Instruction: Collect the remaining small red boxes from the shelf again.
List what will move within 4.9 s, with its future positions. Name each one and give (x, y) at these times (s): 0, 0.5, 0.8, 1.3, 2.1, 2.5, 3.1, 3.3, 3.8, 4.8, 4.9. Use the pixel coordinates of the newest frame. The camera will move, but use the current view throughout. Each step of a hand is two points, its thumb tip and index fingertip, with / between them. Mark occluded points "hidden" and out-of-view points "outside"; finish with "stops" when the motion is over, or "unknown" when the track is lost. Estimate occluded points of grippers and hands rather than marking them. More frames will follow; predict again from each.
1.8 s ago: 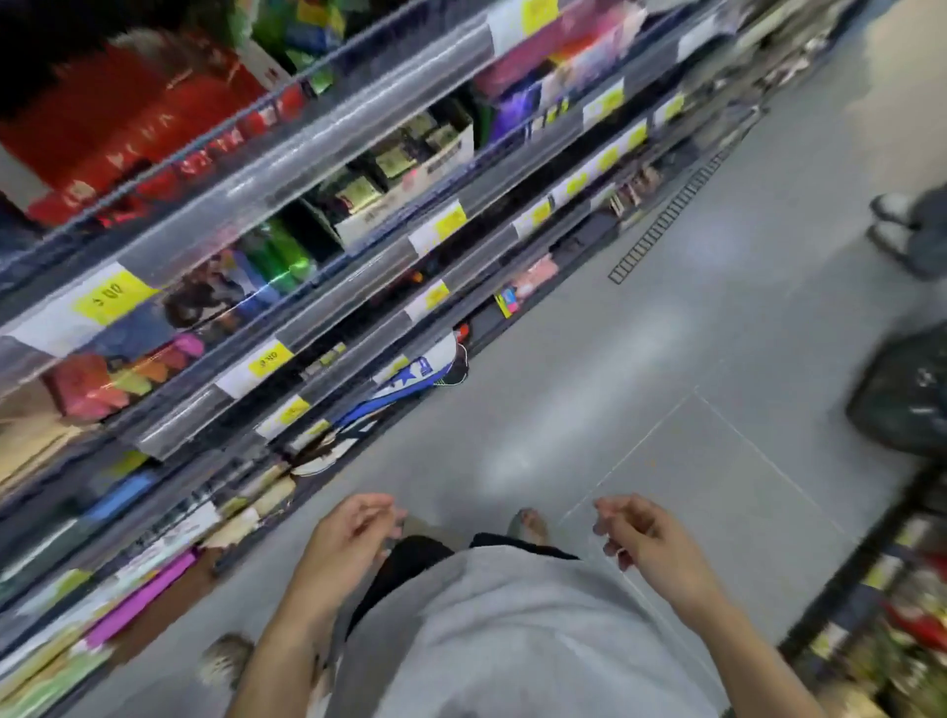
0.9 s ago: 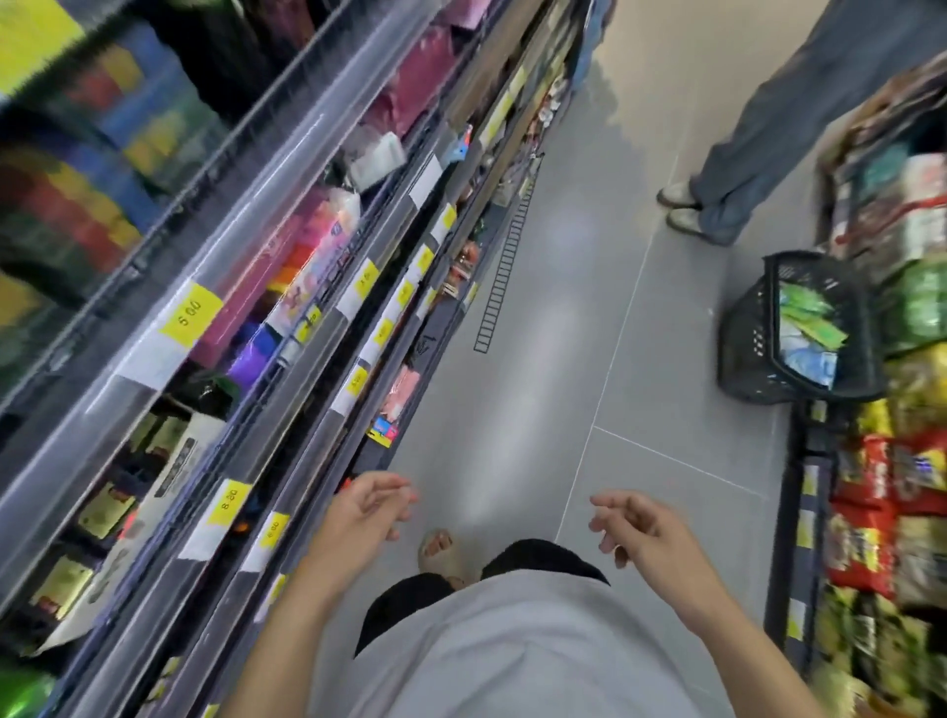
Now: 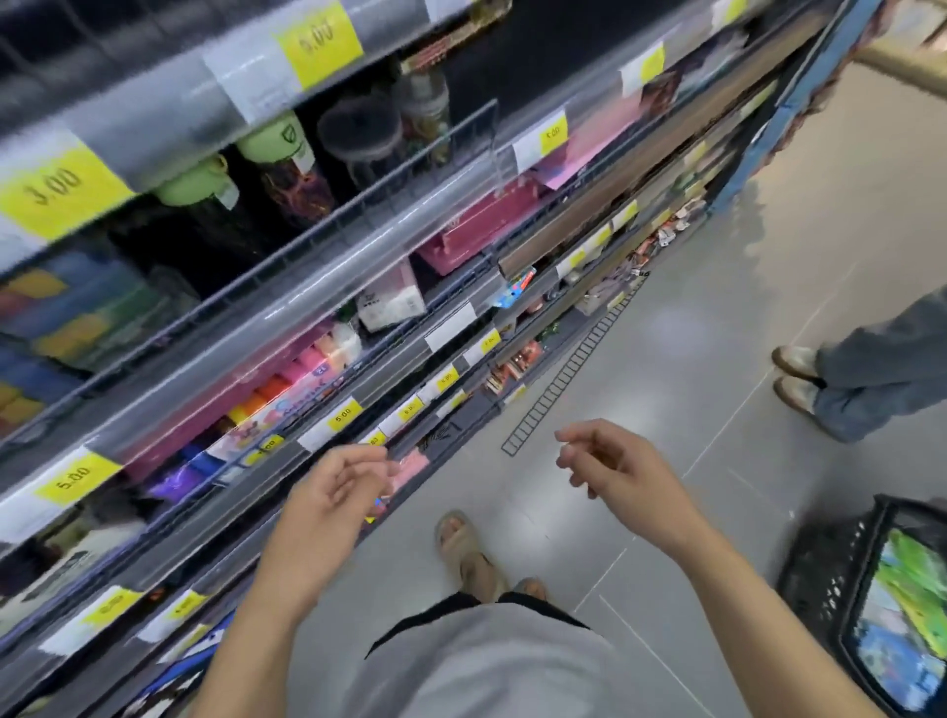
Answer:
left hand: (377, 470)/(388, 457) outside outside outside/(163, 4) outside outside outside outside outside outside outside
right hand: (568, 449)/(558, 443) (388, 67)/(363, 39) outside outside outside outside outside outside outside outside outside

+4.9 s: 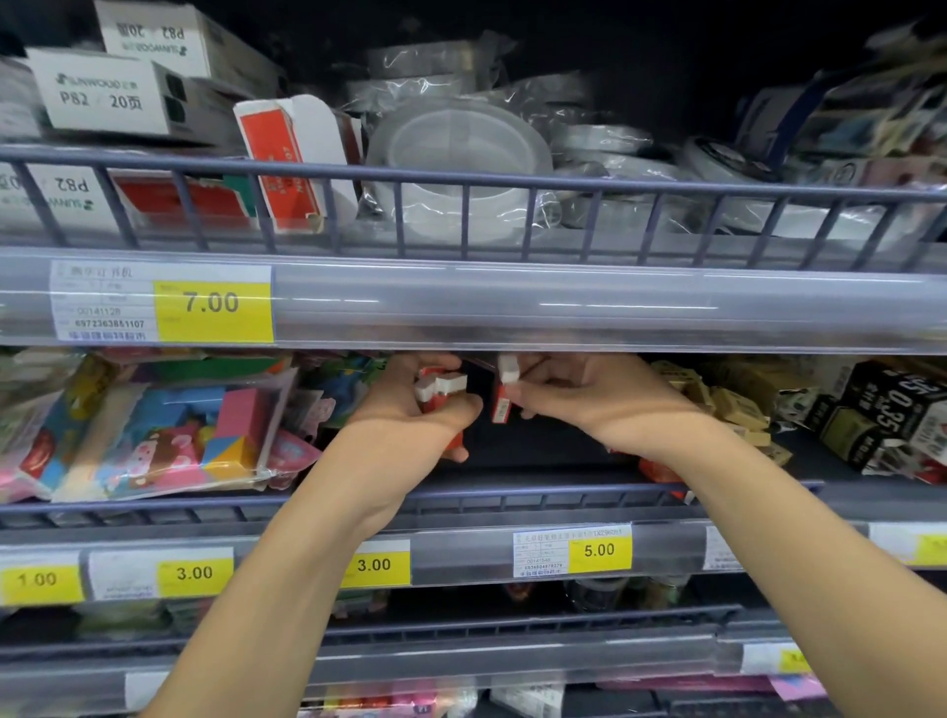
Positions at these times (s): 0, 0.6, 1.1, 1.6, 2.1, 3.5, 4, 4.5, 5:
bunch of small red boxes: (440, 392) (457, 404) (461, 406) (452, 400) (460, 412) (466, 412) (461, 410) (464, 410) (444, 408)
small red box with white end: hidden hidden (592, 398) (501, 389) (484, 416) (490, 415) (482, 416) (485, 417) (465, 416)
small red box with white end: hidden hidden hidden hidden hidden (515, 379) (486, 386) (488, 388) (469, 377)
small red box with white end: (505, 388) (479, 392) hidden hidden hidden hidden hidden hidden hidden
left hand: (470, 392)/(458, 363) (482, 429)/(490, 384) (480, 431)/(491, 389) (527, 430)/(484, 378) (508, 452)/(493, 394) (512, 448)/(503, 378) (500, 452)/(492, 381) (502, 453)/(497, 383) (491, 448)/(476, 376)
right hand: (507, 391)/(496, 376) (502, 395)/(497, 383) (598, 396)/(572, 369) (496, 401)/(499, 388) (505, 398)/(498, 394) (516, 407)/(506, 385) (545, 381)/(567, 410) (598, 401)/(579, 373) (579, 401)/(574, 373)

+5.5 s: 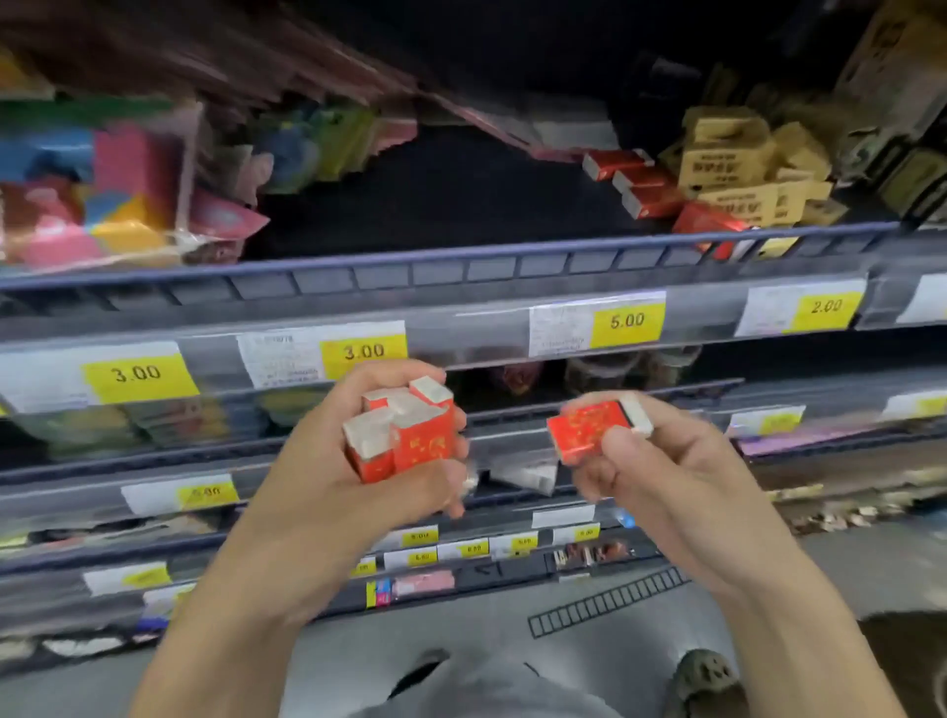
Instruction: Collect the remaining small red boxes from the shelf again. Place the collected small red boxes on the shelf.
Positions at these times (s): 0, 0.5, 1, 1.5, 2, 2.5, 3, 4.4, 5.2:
bunch of small red boxes: (400, 431) (370, 615) outside outside outside outside outside hidden hidden
small red box with white end: (598, 426) (543, 610) (493, 677) outside outside outside outside outside outside
left hand: (454, 483)/(443, 388) (406, 641)/(395, 593) outside outside outside outside outside unknown
right hand: (606, 432)/(562, 415) (543, 608)/(536, 612) (492, 670)/(494, 684) outside outside outside outside outside outside

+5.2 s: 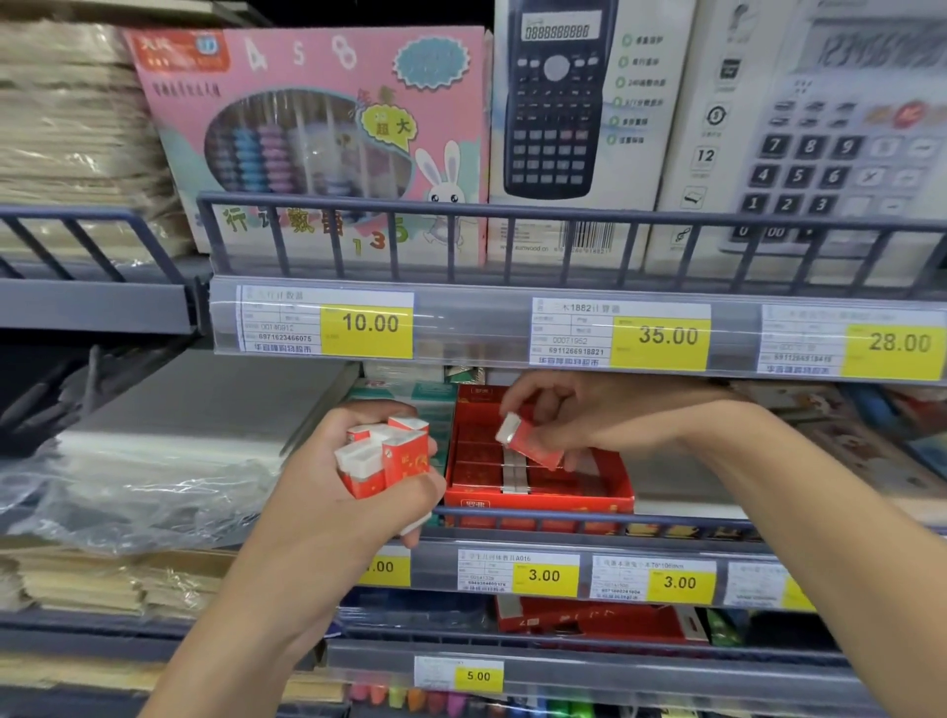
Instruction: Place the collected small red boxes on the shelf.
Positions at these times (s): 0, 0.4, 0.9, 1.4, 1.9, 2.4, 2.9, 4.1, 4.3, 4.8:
bunch of small red boxes: (383, 456) (377, 455) (373, 453) (363, 449) (370, 450) (407, 448) (374, 441) (425, 433) (414, 436) (409, 447)
small red box with white end: (528, 441) (506, 427) (501, 451) (481, 428) (476, 435) (476, 435) (476, 435) hidden hidden hidden
small red box with white end: (405, 457) (400, 455) (395, 452) (386, 449) (392, 450) (435, 450) (534, 427) hidden hidden hidden
left hand: (441, 488)/(416, 428) (434, 487)/(411, 424) (430, 482)/(405, 422) (421, 479)/(400, 423) (426, 482)/(402, 423) (477, 484)/(429, 434) (425, 460)/(402, 420) (474, 434)/(459, 413) (472, 422)/(456, 419) (474, 437)/(459, 410)
right hand: (517, 441)/(504, 423) (498, 418)/(491, 401) (500, 463)/(506, 433) (494, 414)/(492, 415) (482, 431)/(476, 415) (435, 470)/(452, 449) (539, 424)/(555, 438) (501, 451)/(488, 422) (470, 478)/(462, 431) (474, 458)/(465, 416)

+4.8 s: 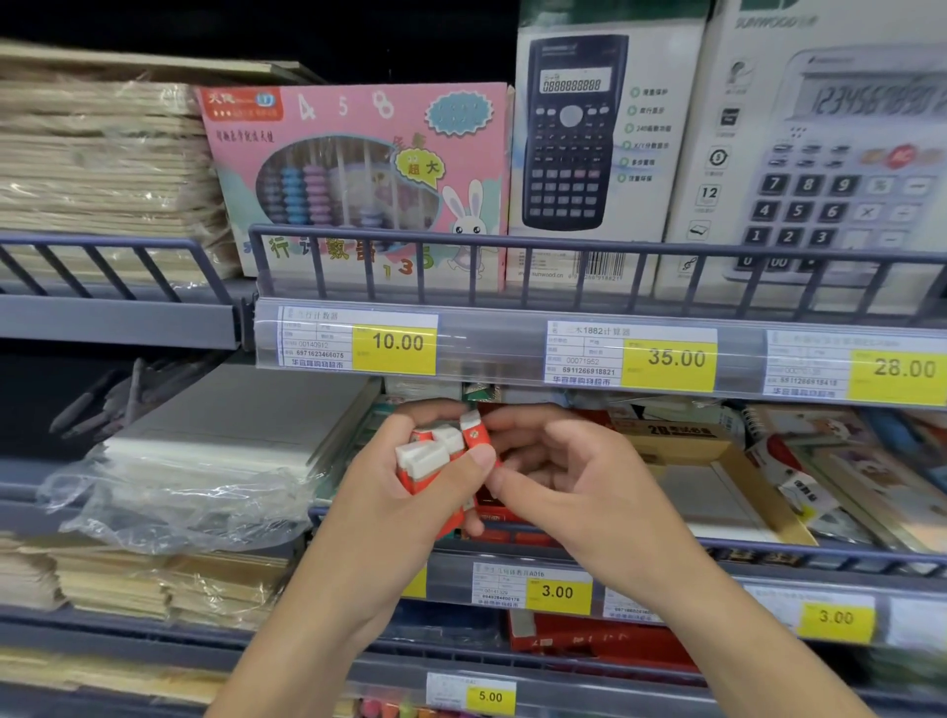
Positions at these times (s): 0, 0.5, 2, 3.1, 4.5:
bunch of small red boxes: (429, 459) (392, 459) (395, 462) (439, 474) (409, 482)
small red box with white end: (478, 440) (513, 453) (495, 459) hidden hidden
left hand: (491, 450)/(477, 425) (448, 459)/(418, 438) (478, 462)/(435, 435) (480, 464)/(472, 445) (435, 471)/(430, 457)
right hand: (491, 471)/(482, 431) (517, 463)/(508, 436) (540, 418)/(539, 436) (512, 470)/(484, 417) (495, 498)/(494, 477)

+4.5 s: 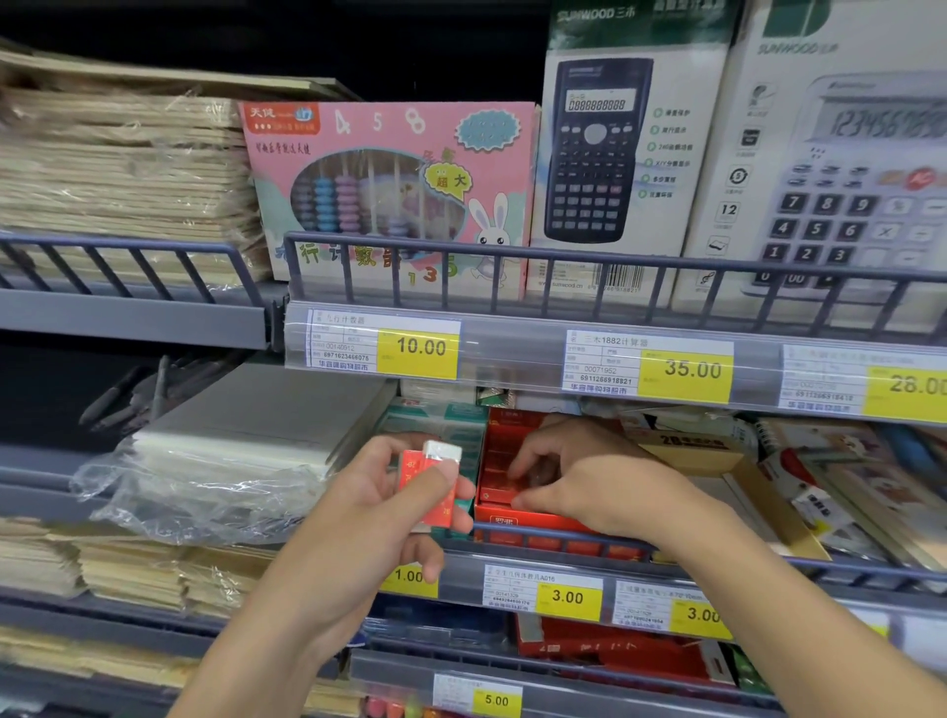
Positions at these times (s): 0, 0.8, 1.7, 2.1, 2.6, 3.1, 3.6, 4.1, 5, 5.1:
bunch of small red boxes: (426, 483) (439, 488) (418, 478) (438, 458) (470, 463) (507, 463) (533, 495) (511, 503) (504, 506) (504, 506)
small red box with white end: (440, 483) (492, 475) (564, 448) (581, 490) (572, 496) hidden hidden hidden hidden hidden
left hand: (453, 472)/(446, 459) (473, 454)/(476, 462) (429, 430)/(437, 447) (448, 446)/(457, 444) (476, 469)/(479, 443) (509, 485)/(497, 458) (495, 493)/(480, 483) (483, 492)/(483, 484) (483, 496)/(483, 481) (474, 496)/(482, 470)
right hand: (507, 502)/(507, 481) (507, 470)/(496, 444) (562, 455)/(560, 441) (579, 501)/(564, 481) (568, 490)/(553, 484) (522, 465)/(507, 440) (510, 469)/(510, 461) (521, 486)/(509, 483) (527, 498)/(504, 478) (547, 482)/(522, 459)

